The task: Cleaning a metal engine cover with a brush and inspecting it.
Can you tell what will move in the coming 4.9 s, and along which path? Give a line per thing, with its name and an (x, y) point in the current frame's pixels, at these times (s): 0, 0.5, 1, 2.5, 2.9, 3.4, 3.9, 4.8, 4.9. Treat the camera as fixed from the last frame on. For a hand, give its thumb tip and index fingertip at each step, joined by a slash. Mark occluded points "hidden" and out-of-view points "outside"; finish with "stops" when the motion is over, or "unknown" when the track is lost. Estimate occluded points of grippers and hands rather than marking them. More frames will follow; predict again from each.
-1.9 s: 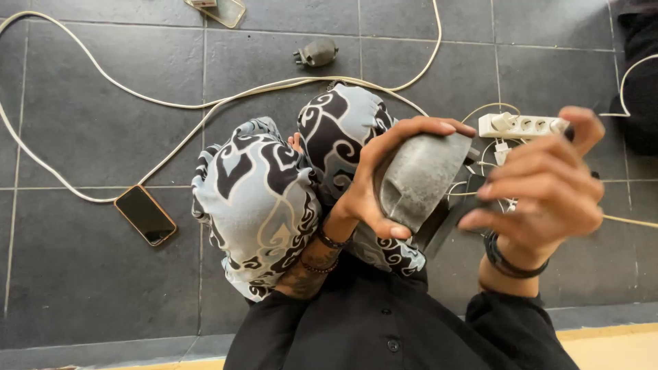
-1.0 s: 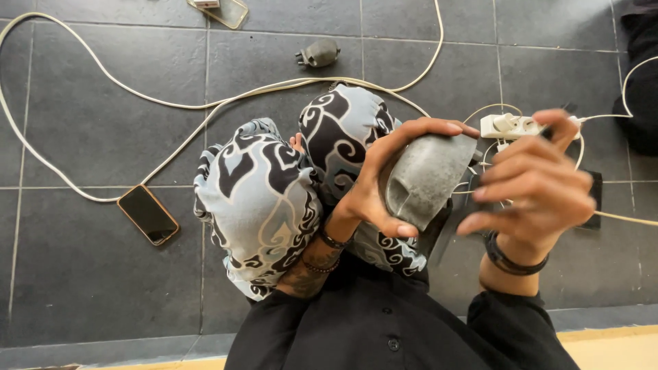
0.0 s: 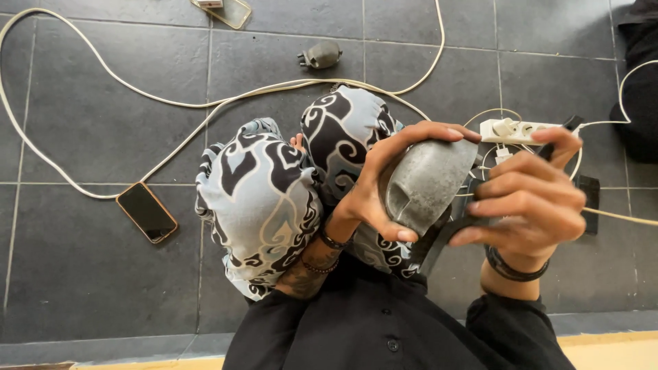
grey metal engine cover: (430, 186) (427, 196) (444, 198) (413, 165) (421, 172) (425, 174) (440, 180) (436, 175) (433, 174)
black long-handled brush: (471, 214) (488, 189) (515, 195) (529, 207) (540, 205) (532, 233) (548, 273) (556, 228) (545, 233)
left hand: (412, 237)/(455, 137) (406, 251)/(456, 151) (441, 251)/(470, 155) (388, 211)/(431, 102) (411, 223)/(443, 115) (403, 210)/(459, 131) (418, 193)/(481, 164) (430, 201)/(468, 143) (427, 200)/(465, 141)
right hand: (453, 246)/(474, 212) (471, 213)/(493, 187) (478, 186)/(506, 187) (533, 219)/(540, 188) (525, 204)/(525, 184) (487, 212)/(486, 199) (507, 252)/(489, 228) (535, 216)/(531, 201) (496, 209)/(495, 196)

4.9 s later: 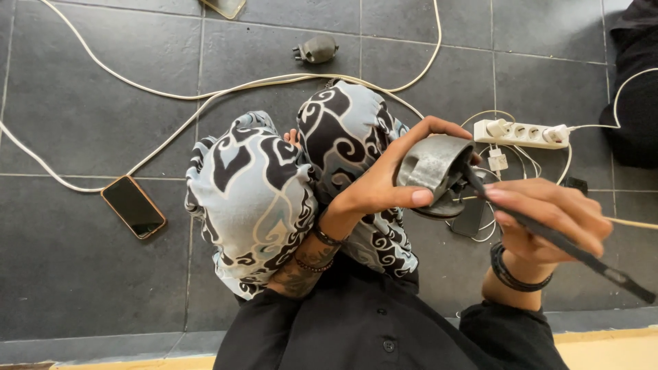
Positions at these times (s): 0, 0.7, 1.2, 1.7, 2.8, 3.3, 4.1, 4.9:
black long-handled brush: (545, 232) (562, 215) (570, 209) (563, 229) (556, 209) (563, 204) (543, 201) (540, 182)
left hand: (431, 198)/(468, 139) (434, 189)/(468, 133) (428, 184)/(466, 135) (411, 173)/(459, 131) (425, 210)/(466, 143) (436, 210)/(468, 141) (426, 208)/(460, 133) (441, 217)/(462, 135)
right hand: (496, 207)/(496, 195) (540, 208)/(542, 190) (571, 217)/(578, 198) (550, 247)/(562, 212) (523, 201)/(527, 186) (546, 181)/(534, 181) (537, 172)/(504, 178) (556, 156)/(521, 173)

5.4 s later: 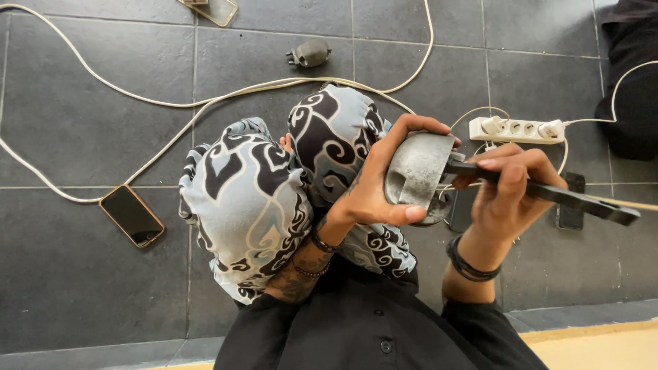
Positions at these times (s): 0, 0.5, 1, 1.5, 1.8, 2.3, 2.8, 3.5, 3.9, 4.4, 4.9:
grey metal engine cover: (421, 175) (421, 174) (424, 176) (418, 157) (419, 169) (430, 185) (457, 196) (395, 163) (379, 160) (401, 170) (406, 180)
black long-handled brush: (535, 189) (541, 169) (546, 166) (502, 202) (464, 210) (463, 219) (492, 190) (411, 162) (406, 153) (423, 158) (436, 169)
left hand: (425, 211)/(443, 133) (426, 211)/(447, 133) (432, 209)/(449, 137) (426, 187)/(431, 114) (425, 214)/(426, 115) (435, 230)/(432, 133) (470, 248)/(462, 142) (419, 216)/(398, 114) (400, 206)/(379, 109) (426, 221)/(403, 119) (428, 237)/(404, 129)
right hand: (518, 163)/(489, 172) (522, 170)/(497, 154) (524, 153)/(494, 158) (514, 226)/(499, 193) (441, 253)/(473, 208) (437, 260)/(462, 230) (486, 226)/(490, 223) (425, 192)/(418, 184) (414, 185)/(406, 177) (435, 193)/(425, 179) (441, 200)/(433, 189)

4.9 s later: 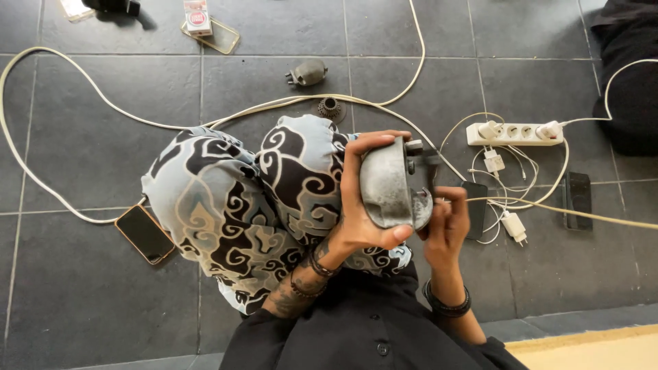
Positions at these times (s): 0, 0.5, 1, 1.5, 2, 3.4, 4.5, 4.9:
grey metal engine cover: (394, 185) (397, 189) (402, 192) (402, 191) (403, 170) (401, 209) (411, 160) (415, 148)
black long-handled brush: (431, 177) (441, 187) (438, 185) (460, 186) (493, 203) (441, 199) (447, 191) (442, 189)
left hand: (417, 237)/(390, 139) (422, 245)/(394, 145) (428, 245)/(398, 148) (427, 247)/(402, 148) (349, 168)/(408, 133) (399, 258)/(407, 167) (371, 152)/(408, 132) (370, 145)/(416, 130)
right hand: (438, 206)/(430, 196) (447, 216)/(439, 201) (450, 209)/(444, 198) (464, 207)/(463, 191) (495, 217)/(475, 213) (438, 206)/(431, 207) (453, 209)/(457, 196) (454, 188)/(460, 181)

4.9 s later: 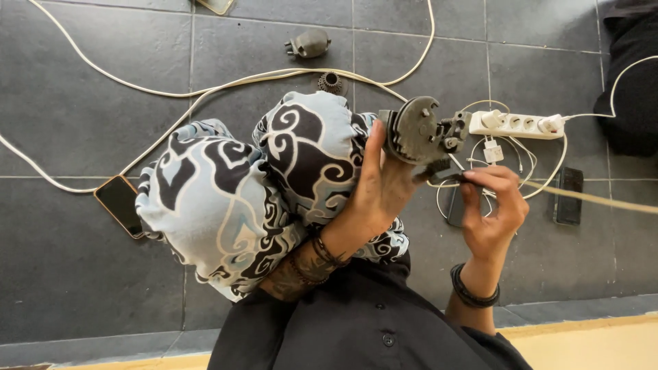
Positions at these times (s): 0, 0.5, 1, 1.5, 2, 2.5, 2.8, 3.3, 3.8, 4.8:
grey metal engine cover: (424, 133) (428, 149) (425, 137) (420, 133) (430, 147) (429, 163) (423, 161) (417, 156) (425, 168) (403, 154)
black long-handled brush: (448, 178) (448, 181) (431, 183) (447, 172) (435, 193) (473, 175) (467, 165) (438, 196) (462, 163) (428, 193)
left hand: (376, 127)/(426, 114) (390, 148)/(418, 110) (396, 139)/(434, 121) (380, 134)/(414, 109) (424, 179)/(421, 114) (416, 231)/(447, 125) (413, 229)/(436, 125) (419, 218)/(434, 112) (427, 235)/(435, 120) (414, 194)/(418, 111)
right hand: (461, 178)/(468, 171) (464, 189)/(467, 178) (437, 193)/(443, 184) (452, 179)/(463, 173) (441, 196)/(447, 190) (475, 182)/(469, 191) (468, 173)/(466, 183) (441, 199)/(446, 212) (467, 168)/(463, 184) (429, 207)/(432, 208)

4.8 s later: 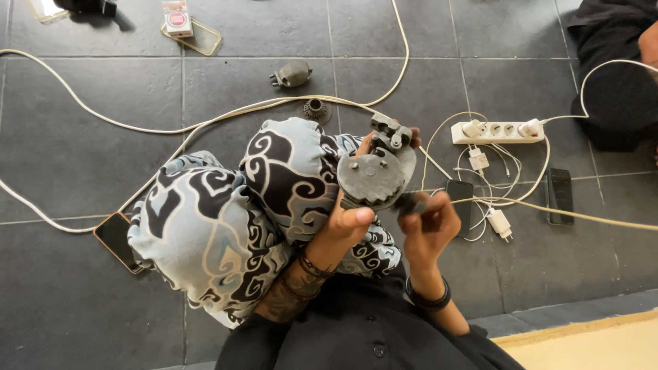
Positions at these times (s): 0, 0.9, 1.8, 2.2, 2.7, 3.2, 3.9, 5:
grey metal engine cover: (376, 170) (378, 171) (387, 160) (386, 158) (388, 164) (390, 166) (403, 162) (374, 160)
black long-handled brush: (409, 205) (421, 191) (412, 205) (410, 202) (408, 211) (438, 177) (441, 190) (415, 185)
left hand: (389, 206)/(387, 129) (368, 213)/(384, 135) (396, 204)/(374, 132) (390, 195)/(375, 133) (388, 194)/(387, 131) (384, 198)/(393, 120) (396, 199)/(401, 121) (378, 197)/(386, 134)
right hand: (410, 218)/(416, 218) (425, 198)/(422, 201) (410, 212)/(410, 221) (412, 209)/(414, 215) (413, 217)/(423, 198) (446, 189)/(454, 164) (447, 176)/(447, 174) (412, 204)/(426, 177)

